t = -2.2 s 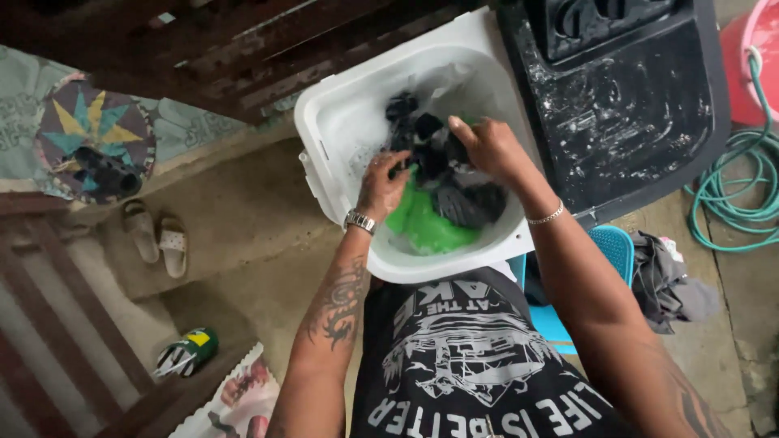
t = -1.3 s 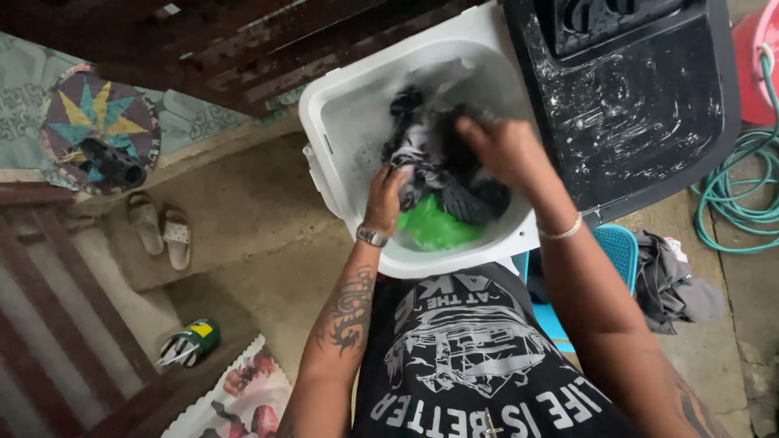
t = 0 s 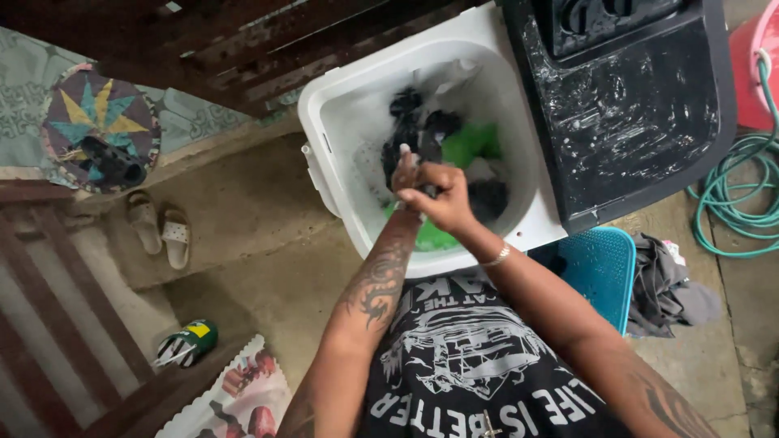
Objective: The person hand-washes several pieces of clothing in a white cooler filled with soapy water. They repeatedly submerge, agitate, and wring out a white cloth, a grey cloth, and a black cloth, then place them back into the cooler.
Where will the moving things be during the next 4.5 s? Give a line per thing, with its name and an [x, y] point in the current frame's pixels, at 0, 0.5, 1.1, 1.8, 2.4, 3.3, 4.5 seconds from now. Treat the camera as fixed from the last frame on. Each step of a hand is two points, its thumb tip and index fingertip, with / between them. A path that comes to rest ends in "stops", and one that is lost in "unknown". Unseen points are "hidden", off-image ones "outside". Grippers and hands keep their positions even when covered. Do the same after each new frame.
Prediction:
black garment with white print: [428, 156] [432, 185] [439, 170] [460, 180] [425, 173] [453, 180] [443, 194]
left hand: [403, 156]/[402, 142] [417, 154]/[435, 156] [441, 171]/[440, 155] [420, 171]/[425, 147] [412, 154]/[426, 154] [451, 204]/[437, 166] [423, 180]/[428, 159]
right hand: [404, 192]/[420, 191] [423, 157]/[434, 173] [445, 179]/[438, 158] [500, 168]/[498, 132] [395, 202]/[414, 196] [453, 177]/[458, 167] [437, 126]/[443, 132]

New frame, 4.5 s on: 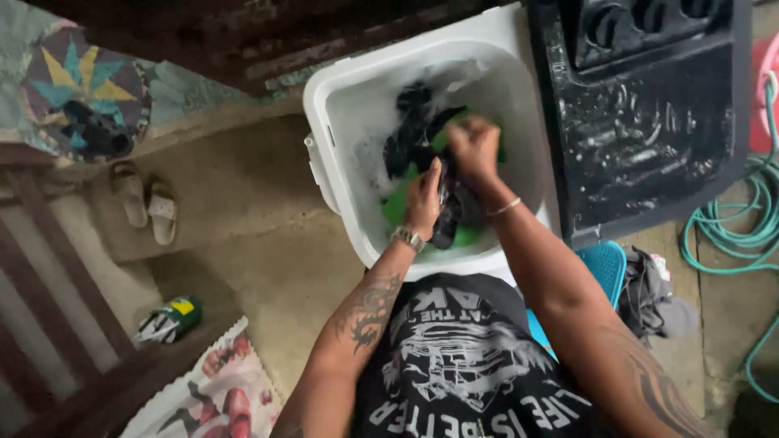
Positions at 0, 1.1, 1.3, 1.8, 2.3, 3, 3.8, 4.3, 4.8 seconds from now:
black garment with white print: [450, 201] [428, 185] [426, 189] [424, 180] [414, 186] [442, 178] [449, 171] [444, 177] [448, 159]
left hand: [431, 183]/[438, 163] [425, 197]/[415, 180] [428, 200]/[421, 186] [427, 194]/[412, 167] [371, 148]/[406, 153] [422, 158]/[428, 152] [412, 156]/[442, 163] [427, 151]/[443, 165] [432, 152]/[432, 149]
right hand: [452, 132]/[456, 138] [417, 179]/[422, 171] [427, 189]/[433, 185] [442, 192]/[433, 169] [405, 224]/[407, 199] [443, 130]/[455, 122] [427, 197]/[427, 193] [440, 158]/[444, 167] [441, 177]/[453, 167]

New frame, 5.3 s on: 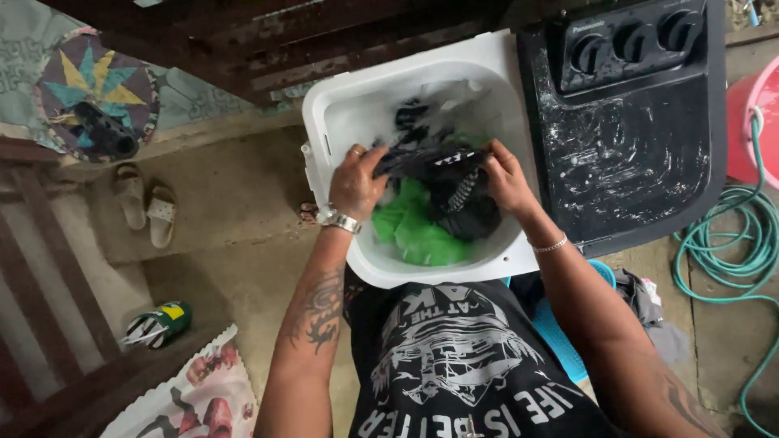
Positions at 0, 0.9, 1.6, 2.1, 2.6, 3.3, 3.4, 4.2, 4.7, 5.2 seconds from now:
black garment with white print: [438, 168] [430, 192] [374, 169] [387, 174] [419, 180] [407, 149] [397, 143] [431, 170] [412, 181] [443, 204]
left hand: [385, 177]/[387, 149] [424, 198]/[418, 150] [338, 136]/[358, 131] [341, 147]/[360, 153] [417, 153]/[413, 160] [430, 148]/[409, 156] [398, 142]/[393, 145] [366, 142]/[406, 144] [364, 149]/[388, 152] [426, 161]/[437, 167]
right hand: [486, 159]/[479, 158] [421, 134]/[432, 154] [433, 167]/[425, 158] [426, 178]/[428, 171] [402, 181]/[416, 190] [423, 193]/[428, 157] [423, 202]/[431, 187] [470, 122]/[466, 156] [446, 197]/[454, 192] [439, 156]/[447, 163]

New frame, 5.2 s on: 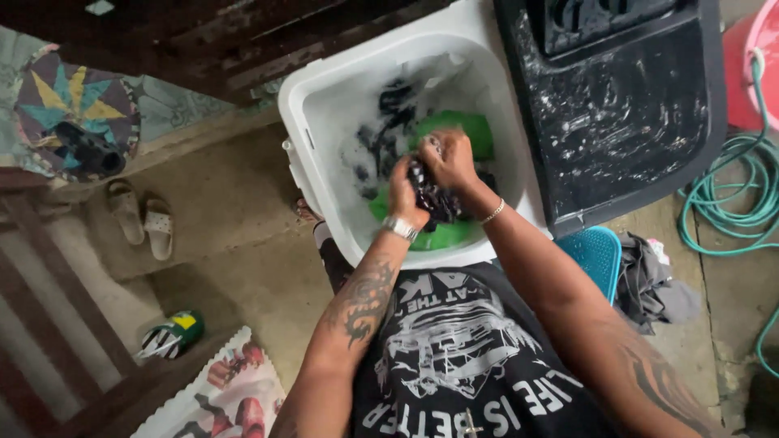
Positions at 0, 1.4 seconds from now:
black garment with white print: [433, 190] [420, 152]
left hand: [411, 148]/[424, 152] [381, 139]/[409, 138]
right hand: [424, 140]/[433, 146] [442, 128]/[436, 123]

